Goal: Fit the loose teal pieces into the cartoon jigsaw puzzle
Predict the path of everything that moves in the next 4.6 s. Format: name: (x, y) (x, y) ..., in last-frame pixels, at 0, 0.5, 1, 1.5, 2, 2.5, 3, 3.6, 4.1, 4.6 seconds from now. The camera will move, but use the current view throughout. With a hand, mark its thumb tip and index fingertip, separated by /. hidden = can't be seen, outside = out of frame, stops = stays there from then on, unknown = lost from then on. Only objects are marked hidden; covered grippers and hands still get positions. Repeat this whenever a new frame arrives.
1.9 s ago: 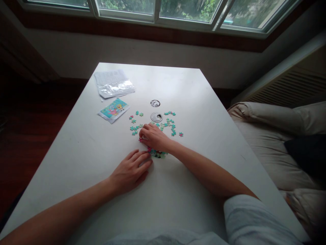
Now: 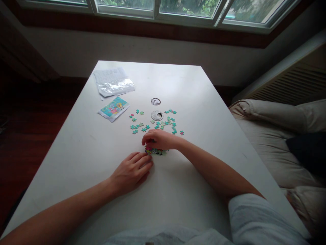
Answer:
left hand: (147, 171)/(153, 166) (147, 171)/(152, 167) (147, 171)/(153, 165) (148, 171)/(153, 166) (147, 170)/(152, 166) (144, 163)/(150, 155) (144, 163)/(150, 150) (145, 160)/(151, 150) (145, 160)/(151, 150) (142, 159)/(149, 150)
right hand: (149, 145)/(144, 147) (147, 148)/(141, 151) (149, 144)/(141, 145) (147, 145)/(141, 148) (146, 145)/(141, 146) (155, 131)/(151, 133) (180, 120)/(181, 122) (182, 131)/(183, 130) (166, 118)/(165, 119) (133, 114)/(129, 113)

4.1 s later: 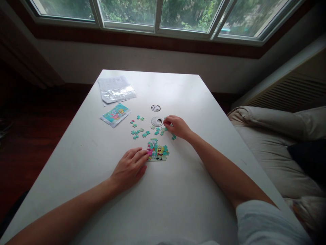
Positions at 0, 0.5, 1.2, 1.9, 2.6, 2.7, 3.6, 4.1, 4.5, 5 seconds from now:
teal jigsaw piece with pink patch: (132, 122) (132, 122) (137, 121) (147, 136) (144, 148) (144, 149) (144, 149) (147, 148) stops
left hand: (145, 165)/(151, 156) (142, 164)/(149, 156) (143, 167)/(149, 160) (145, 172)/(151, 168) (145, 172)/(151, 167) (145, 172)/(151, 167) (145, 172)/(151, 167) (145, 172)/(151, 167) (145, 169)/(150, 153) (145, 167)/(150, 153)
right hand: (166, 125)/(165, 125) (134, 120)/(130, 119) (139, 122)/(135, 121) (146, 134)/(147, 134) (145, 147)/(145, 147) (144, 148)/(144, 148) (143, 148)/(144, 148) (148, 140)/(148, 141) (181, 125)/(180, 126) (178, 134)/(179, 131)

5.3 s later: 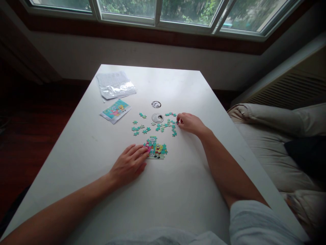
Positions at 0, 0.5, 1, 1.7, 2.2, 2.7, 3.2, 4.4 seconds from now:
teal jigsaw piece with pink tip: (171, 114) (171, 114) (171, 114) (172, 114) (162, 117) (154, 126) (153, 132) (150, 141)
right hand: (180, 124)/(178, 122) (179, 123)/(179, 121) (177, 120)/(177, 118) (173, 116)/(173, 115) (163, 120)/(162, 117) (155, 130)/(152, 124) (153, 130)/(152, 129) (150, 138)/(147, 141)

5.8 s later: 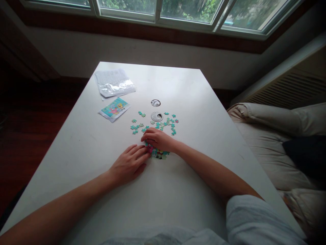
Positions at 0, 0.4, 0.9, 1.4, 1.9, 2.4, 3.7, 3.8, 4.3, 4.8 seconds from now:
teal jigsaw piece with pink center: (177, 120) (177, 120) (177, 120) (177, 120) (177, 121) (178, 118) (166, 120) (160, 125) (149, 140) (146, 146)
left hand: (145, 163)/(153, 154) (144, 163)/(153, 154) (145, 163)/(153, 153) (145, 163)/(153, 153) (145, 166)/(153, 160) (145, 166)/(152, 161) (145, 169)/(155, 163) stops
right hand: (146, 140)/(142, 142) (145, 141)/(146, 141) (146, 138)/(149, 137) (178, 121)/(179, 120) (177, 123)/(178, 122) (180, 120)/(177, 118) (168, 123)/(164, 119) (161, 128)/(159, 125) (150, 141)/(150, 139) (149, 145)/(149, 145)

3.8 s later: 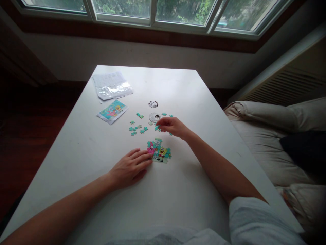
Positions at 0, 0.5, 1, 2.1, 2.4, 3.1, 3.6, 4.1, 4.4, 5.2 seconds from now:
teal jigsaw piece with pink center: (157, 125) (146, 141) (145, 146) stops
right hand: (159, 129)/(157, 126) (148, 141)/(148, 140) (147, 146)/(147, 146) (146, 144)/(142, 148) (146, 144)/(140, 149) (146, 146)/(144, 145) (146, 144)/(146, 144) (143, 146)/(145, 141) (149, 132)/(150, 134) (163, 120)/(161, 121)

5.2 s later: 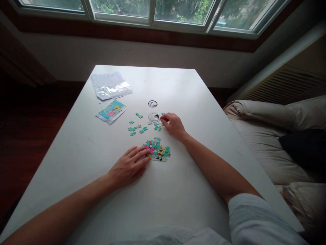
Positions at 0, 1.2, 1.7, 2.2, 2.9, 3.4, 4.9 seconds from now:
right hand: (162, 120)/(161, 121) (175, 114)/(174, 114) (174, 115)/(172, 115) (173, 115)/(172, 115) (154, 119)/(152, 120) (142, 117)/(140, 114) (143, 121)/(139, 118)

